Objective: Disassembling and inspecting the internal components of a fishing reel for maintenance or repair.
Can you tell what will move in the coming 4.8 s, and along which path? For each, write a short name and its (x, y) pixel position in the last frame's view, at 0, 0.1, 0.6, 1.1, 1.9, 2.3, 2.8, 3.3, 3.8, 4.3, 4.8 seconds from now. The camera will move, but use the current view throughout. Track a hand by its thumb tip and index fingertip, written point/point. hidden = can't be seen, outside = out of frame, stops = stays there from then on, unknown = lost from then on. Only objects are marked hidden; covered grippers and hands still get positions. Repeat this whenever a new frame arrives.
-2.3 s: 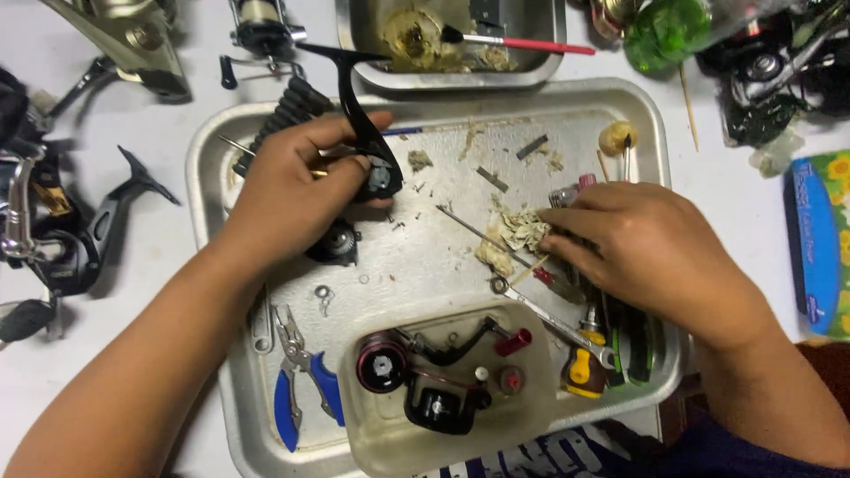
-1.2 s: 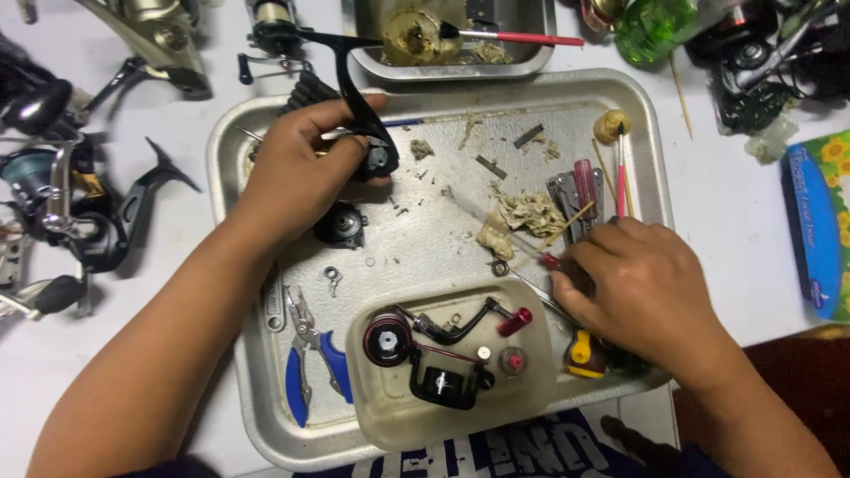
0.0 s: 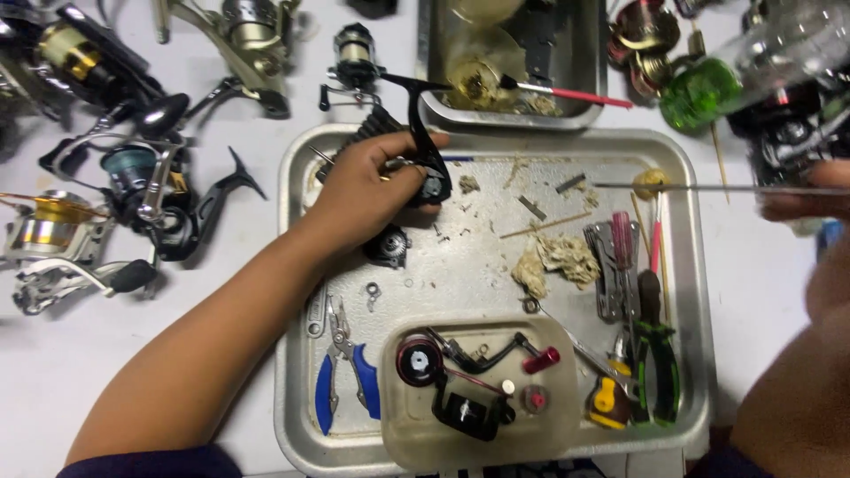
long screwdriver with clear and red handle: (757, 190) (728, 145) (551, 111) (544, 116) (490, 153) (492, 163) (504, 159) (519, 158) (524, 141) (526, 132) (526, 130)
left hand: (428, 171)/(451, 142) (425, 169)/(450, 142) (423, 168)/(450, 137) (424, 170)/(451, 137) (426, 170)/(451, 145) (411, 148)/(448, 142) (416, 149)/(447, 139) (418, 156)/(448, 147) stops
right hand: outside/(822, 171) outside/(760, 117) (575, 113)/(608, 66) (563, 125)/(592, 74) (494, 177)/(514, 140) (528, 163)/(529, 147) (542, 173)/(580, 149) (534, 168)/(584, 137) (569, 141)/(596, 105) (588, 142)/(608, 94) (588, 140)/(615, 64)

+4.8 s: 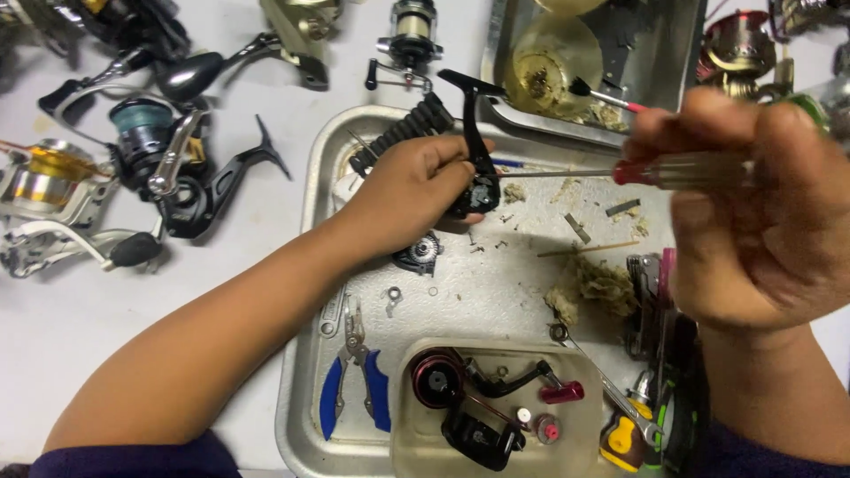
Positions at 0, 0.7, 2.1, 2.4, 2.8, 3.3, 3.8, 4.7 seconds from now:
black fishing reel body: (479, 167) (479, 167) (471, 171) (470, 165) (468, 160) (474, 151) stops
long screwdriver with clear and red handle: (630, 173) (632, 177) hidden (622, 165) (620, 174) (618, 236) (623, 226) (618, 242)
left hand: (472, 166)/(500, 162) (471, 164)/(497, 145) (458, 159)/(474, 178) (462, 157)/(489, 144) (461, 154)/(486, 139) (492, 200)/(488, 118) (489, 193)/(484, 127) (492, 200)/(489, 149)
right hand: (693, 191)/(789, 124) (650, 187)/(739, 148) unknown

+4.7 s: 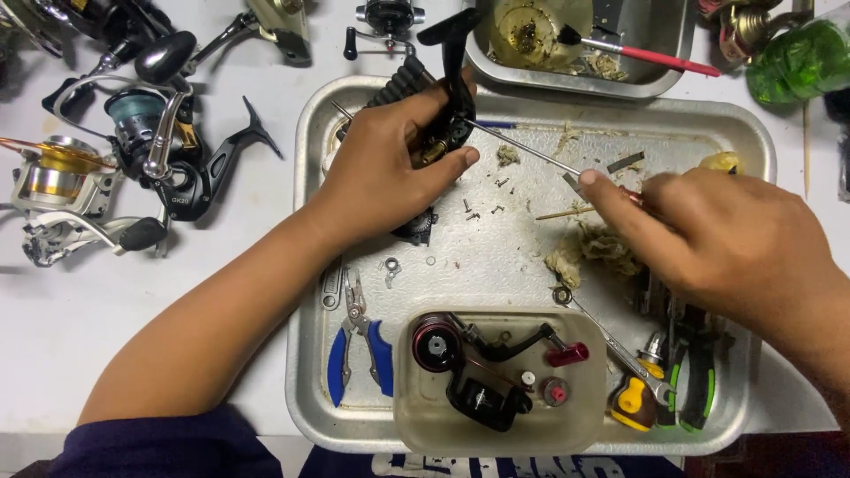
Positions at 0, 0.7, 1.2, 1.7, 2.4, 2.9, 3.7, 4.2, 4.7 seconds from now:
black fishing reel body: (454, 104) (467, 116) (471, 121) (471, 128) (477, 97) (486, 108) (472, 96) (468, 95) (455, 88)
long screwdriver with clear and red handle: (614, 191) (594, 197) (584, 197) (593, 206) (672, 204) (659, 213) (643, 234) (636, 235) (614, 235)
left hand: (476, 156)/(471, 103) (483, 171)/(479, 103) (485, 177)/(475, 102) (484, 180)/(480, 115) (483, 154)/(498, 80) (489, 168)/(508, 87) (467, 123)/(483, 61) (457, 104)/(486, 73) (449, 97)/(461, 75)
right hand: (682, 181)/(592, 177) (647, 200)/(582, 186) (603, 237)/(574, 193) (607, 224)/(574, 188) (699, 235)/(657, 180) (676, 248)/(660, 205) (647, 265)/(643, 219) (638, 275)/(638, 225) (622, 238)/(630, 207)

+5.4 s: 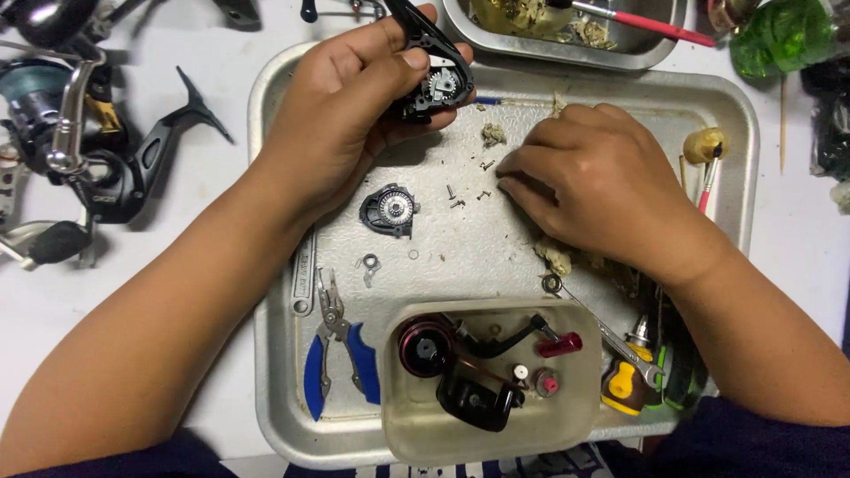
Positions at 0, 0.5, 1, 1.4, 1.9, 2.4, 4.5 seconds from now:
black and red reel spool: (425, 348) (425, 348) (425, 348) (425, 348) (425, 348) (425, 348) (495, 367)
tiny metal screw: (483, 195) (479, 197) (485, 189) (536, 143) (548, 129) (483, 183) hidden
left hand: (427, 59)/(453, 36) (429, 54)/(439, 64) (431, 53)/(453, 23) (434, 54)/(454, 9) (443, 71)/(460, 17) (440, 70)/(458, 19) unknown
right hand: (502, 181)/(509, 169) (482, 191)/(492, 185) (499, 184)/(501, 182) (540, 145)/(524, 135) (555, 134)/(539, 126) (493, 184)/(486, 177) (493, 411)/(499, 338)

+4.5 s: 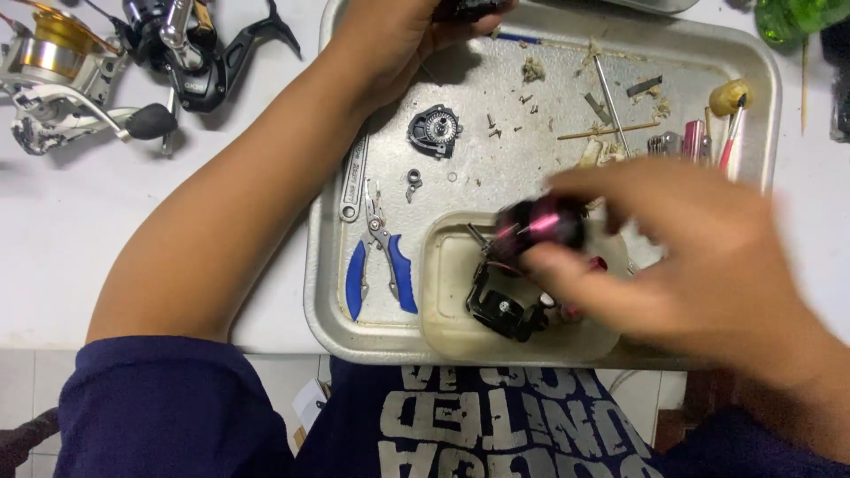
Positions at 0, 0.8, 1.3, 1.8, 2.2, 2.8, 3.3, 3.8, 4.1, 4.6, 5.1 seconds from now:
black and red reel spool: (539, 228) (461, 268) stops
crumpled dirty tissue: (600, 157) (600, 157) (606, 169) (663, 152) (802, 256) (642, 257) stops
small grey sandpaper strip: (644, 86) (644, 86) (644, 86) (644, 86) (644, 86) (644, 86) (644, 86) (644, 86) (644, 86) (679, 77) hidden
right hand: (539, 252)/(546, 193) (534, 229)/(519, 207) (616, 180)/(625, 137) (761, 129)/(768, 118) outside (639, 170)/(640, 148) (736, 152)/(728, 154) (671, 123)/(672, 128) (682, 83)/(684, 83) (690, 69)/(688, 77) (634, 73)/(631, 58)

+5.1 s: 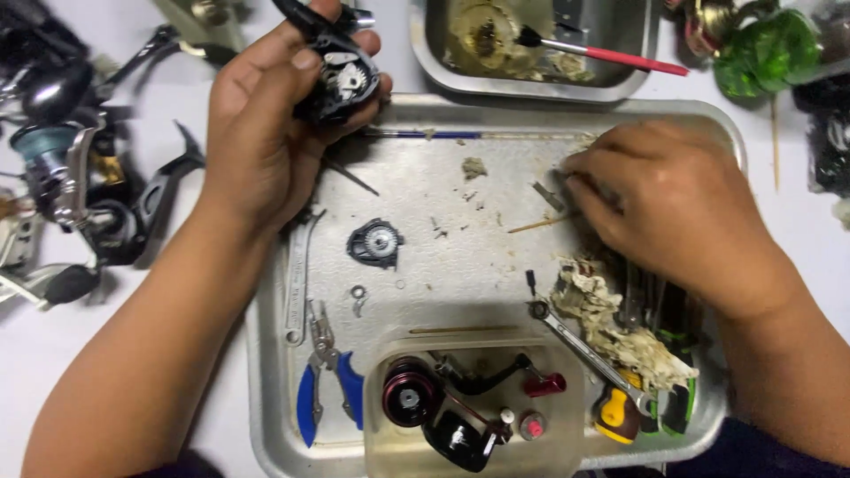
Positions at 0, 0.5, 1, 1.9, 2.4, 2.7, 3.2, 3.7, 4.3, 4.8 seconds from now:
black fishing reel body: (339, 69) (328, 62) (363, 90) (407, 122) (426, 136) (432, 139) (431, 145) (429, 137) (426, 130) (425, 125)
small dirty tissue wad: (474, 167) (497, 158) hidden hidden hidden hidden hidden hidden hidden hidden
left hand: (316, 57)/(337, 9) (300, 48)/(334, 16) (347, 81)/(368, 31) (408, 176)/(421, 68) (419, 196)/(449, 105) (422, 197)/(449, 110) (420, 201)/(457, 120) (430, 201)/(450, 105) (433, 201)/(448, 99) (430, 194)/(446, 94)
right hand: (572, 179)/(569, 163) (494, 167)/(494, 159) (563, 196)/(556, 184) (439, 178)/(442, 163) (442, 178)/(449, 179) (448, 178)/(457, 181) (439, 187)/(458, 188) (447, 176)/(464, 176) (450, 173)/(451, 163) (447, 164)/(450, 155)

